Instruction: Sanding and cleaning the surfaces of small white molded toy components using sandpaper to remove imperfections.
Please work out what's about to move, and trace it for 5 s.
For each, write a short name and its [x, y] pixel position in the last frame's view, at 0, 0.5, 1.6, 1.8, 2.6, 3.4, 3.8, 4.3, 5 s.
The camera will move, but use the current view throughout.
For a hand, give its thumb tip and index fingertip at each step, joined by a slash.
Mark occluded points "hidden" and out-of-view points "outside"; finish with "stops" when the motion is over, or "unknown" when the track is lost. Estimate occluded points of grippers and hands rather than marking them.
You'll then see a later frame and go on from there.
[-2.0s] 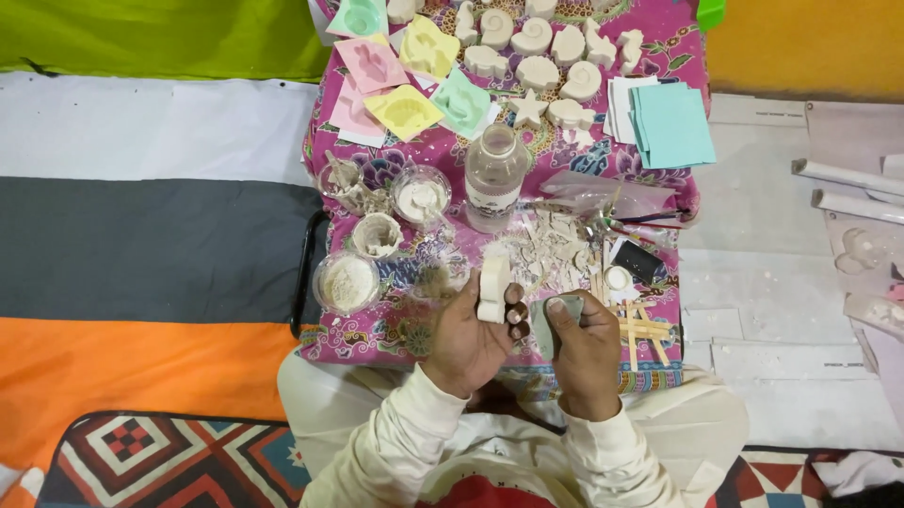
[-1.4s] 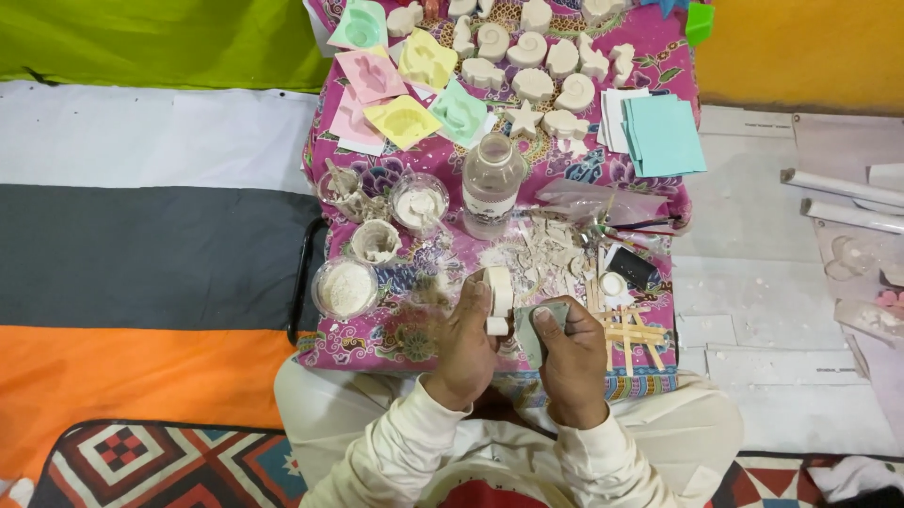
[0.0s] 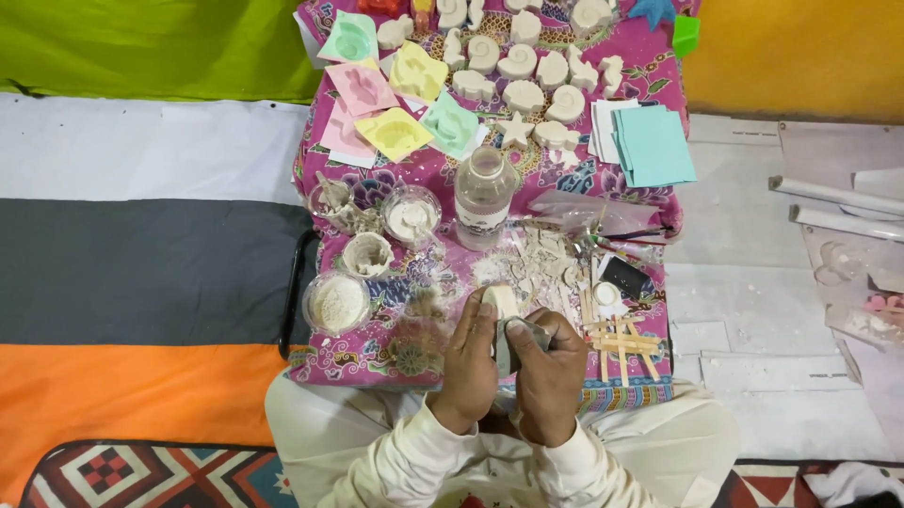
white molded plaster figure: [501, 303] [504, 318] [496, 323] [495, 324] [489, 334] [498, 338] [500, 339] [501, 338] [493, 332]
gray-green sandpaper piece: [520, 341] [535, 316] [567, 301] [542, 303] [541, 332] [546, 317] [548, 315] [546, 312] [555, 329]
left hand: [485, 315]/[492, 290] [497, 320]/[513, 294] [498, 355]/[513, 288] [502, 349]/[510, 293] [509, 348]/[491, 318] [495, 360]/[503, 314] [499, 359]/[505, 314] [500, 361]/[505, 315] [493, 355]/[495, 308]
right hand: [516, 326]/[531, 347] [536, 297]/[551, 320] [550, 337]/[559, 278] [541, 320]/[534, 301] [541, 348]/[536, 321] [541, 346]/[525, 324] [538, 346]/[522, 326] [540, 339]/[523, 318] [548, 353]/[538, 339]

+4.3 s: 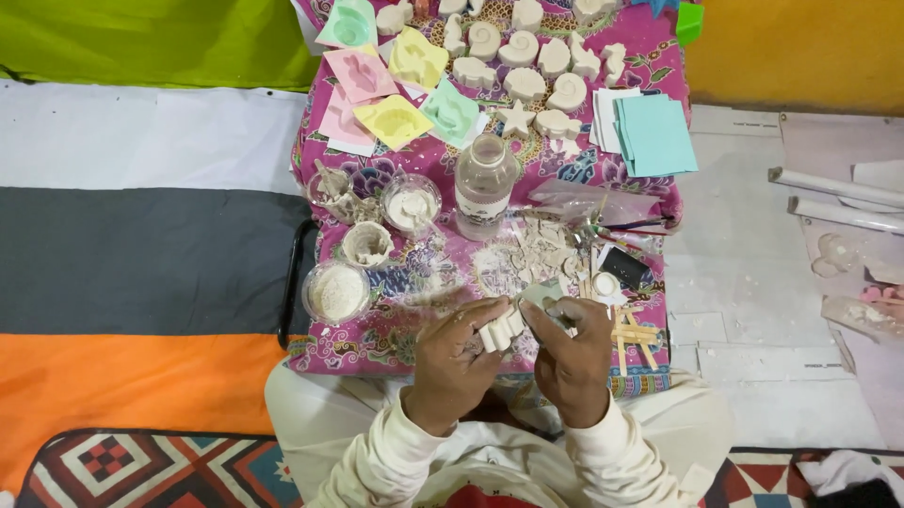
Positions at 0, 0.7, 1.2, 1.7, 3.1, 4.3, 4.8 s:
white molded plaster figure: [500, 330] [493, 324] [495, 325] [487, 319] [499, 309] [502, 326] [503, 327]
gray-green sandpaper piece: [545, 305] [553, 322] [581, 316] [550, 333] [557, 320] [531, 349] [535, 347]
left hand: [499, 353]/[504, 307] [492, 347]/[495, 299] [489, 335]/[492, 301] [487, 338]/[489, 300] [497, 338]/[492, 286] [513, 360]/[502, 303] [516, 362]/[505, 305]
right hand: [538, 332]/[522, 310] [546, 346]/[537, 332] [574, 324]/[575, 296] [545, 363]/[527, 329] [551, 327]/[553, 308] [535, 363]/[521, 334] [538, 357]/[523, 334]

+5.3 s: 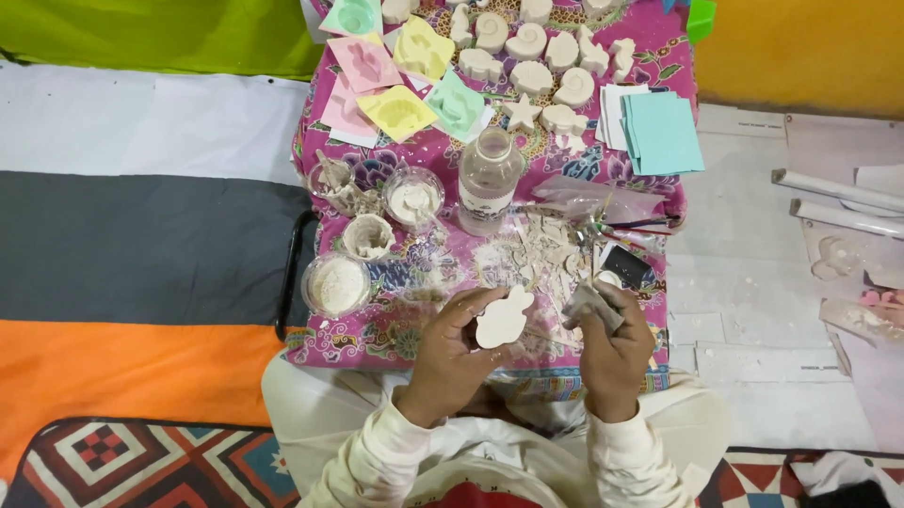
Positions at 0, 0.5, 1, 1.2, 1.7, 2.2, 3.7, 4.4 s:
white molded plaster figure: [503, 319] [508, 328] [511, 338] [506, 332] [508, 335] [509, 328] [479, 315] [484, 315]
gray-green sandpaper piece: [590, 308] [596, 324] [550, 319] [555, 312] [554, 317] [574, 297] [521, 364] [532, 326]
left hand: [515, 355]/[507, 295] [528, 361]/[503, 308] [530, 372]/[512, 313] [525, 367]/[513, 313] [528, 364]/[514, 318] [519, 352]/[510, 321] [493, 316]/[494, 309] [485, 313]/[496, 320]
right hand: [584, 317]/[596, 288] [583, 327]/[591, 305] [553, 351]/[542, 316] [553, 344]/[544, 314] [557, 338]/[541, 311] [575, 322]/[561, 300] [518, 372]/[514, 339] [538, 350]/[524, 321]

